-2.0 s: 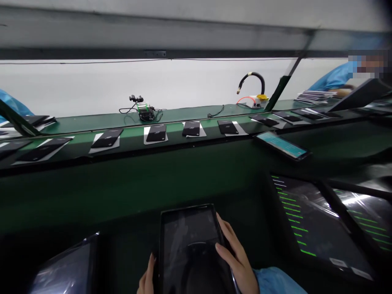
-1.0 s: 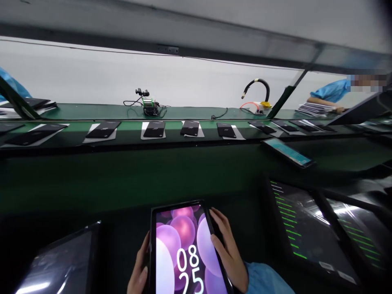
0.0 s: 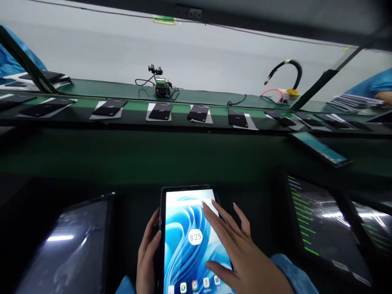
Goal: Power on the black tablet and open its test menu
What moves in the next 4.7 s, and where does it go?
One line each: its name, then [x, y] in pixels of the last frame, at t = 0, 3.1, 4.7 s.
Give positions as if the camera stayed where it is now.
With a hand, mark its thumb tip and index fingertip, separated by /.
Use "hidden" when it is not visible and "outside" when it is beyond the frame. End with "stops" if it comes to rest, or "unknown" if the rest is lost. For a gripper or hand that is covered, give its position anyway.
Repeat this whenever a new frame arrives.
right hand: [203, 259]/[204, 210] [213, 264]/[214, 230] [233, 256]/[221, 232]

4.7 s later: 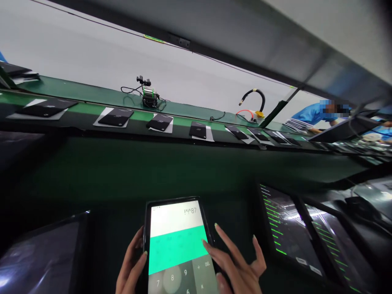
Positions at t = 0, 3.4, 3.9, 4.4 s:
right hand: [221, 267]/[208, 243] [188, 240]/[181, 222] [174, 264]/[171, 234] [189, 275]/[177, 261]

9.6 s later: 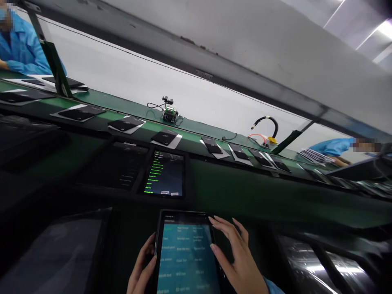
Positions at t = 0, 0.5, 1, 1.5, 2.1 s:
left hand: [153, 246]/[153, 234] [169, 261]/[154, 235] unknown
right hand: [213, 242]/[212, 225] [209, 238]/[210, 215] [214, 231]/[211, 213] [208, 218]/[202, 211] [205, 214]/[203, 216]

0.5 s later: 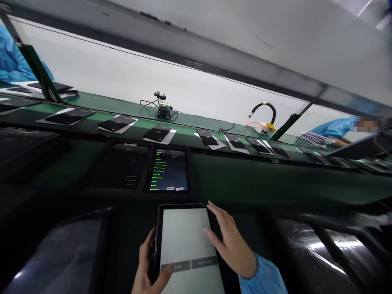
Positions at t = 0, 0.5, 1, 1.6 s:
right hand: [208, 227]/[208, 206] [212, 221]/[209, 203] [206, 209]/[200, 202] [203, 205]/[201, 208]

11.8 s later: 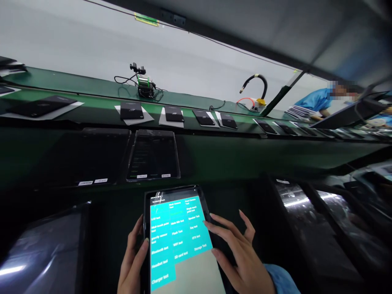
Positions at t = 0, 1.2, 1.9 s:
right hand: [214, 245]/[208, 225] [212, 244]/[206, 225] [208, 254]/[200, 234]

